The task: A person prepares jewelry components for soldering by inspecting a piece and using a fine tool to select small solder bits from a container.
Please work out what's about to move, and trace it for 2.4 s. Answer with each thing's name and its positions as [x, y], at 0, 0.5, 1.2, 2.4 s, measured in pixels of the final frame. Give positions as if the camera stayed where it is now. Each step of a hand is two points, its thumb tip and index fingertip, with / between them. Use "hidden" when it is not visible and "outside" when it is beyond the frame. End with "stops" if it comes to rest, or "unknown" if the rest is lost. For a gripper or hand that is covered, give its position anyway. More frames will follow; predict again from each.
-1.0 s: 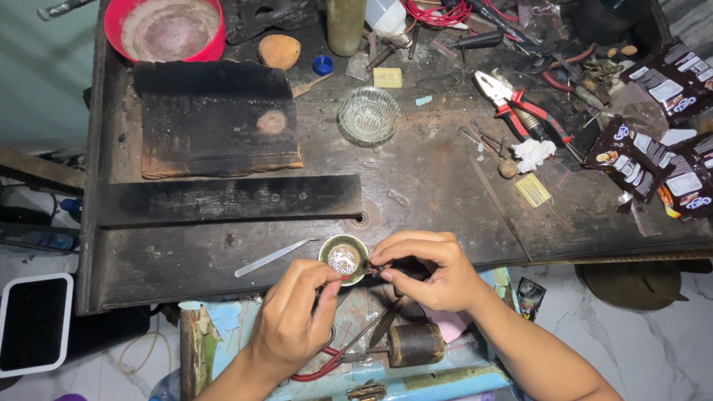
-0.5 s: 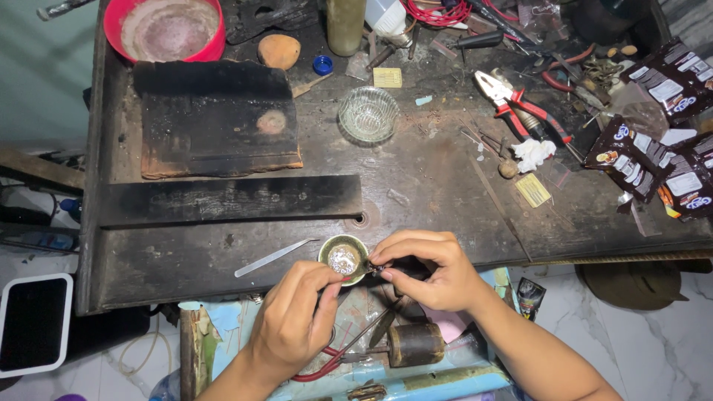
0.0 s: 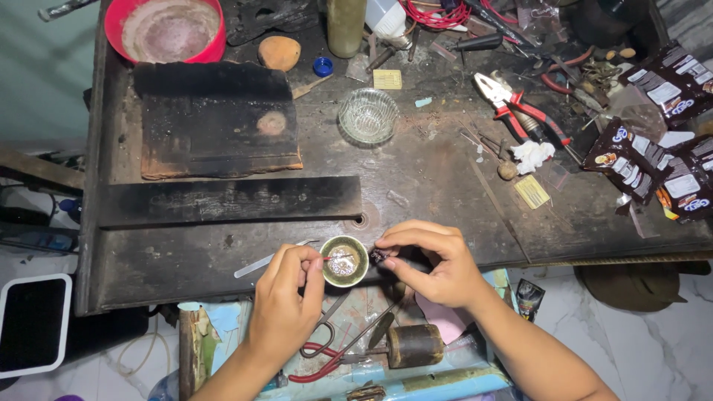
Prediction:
thin solder pick tool: [328, 258] [329, 259] [336, 272] [349, 277]
left hand: [318, 265]/[320, 265] [317, 265]/[319, 266] [323, 278]/[328, 276] [334, 287]/[335, 279]
right hand: [385, 259]/[380, 245] [383, 259]/[381, 251] [381, 266]/[380, 253] [382, 270]/[379, 262]

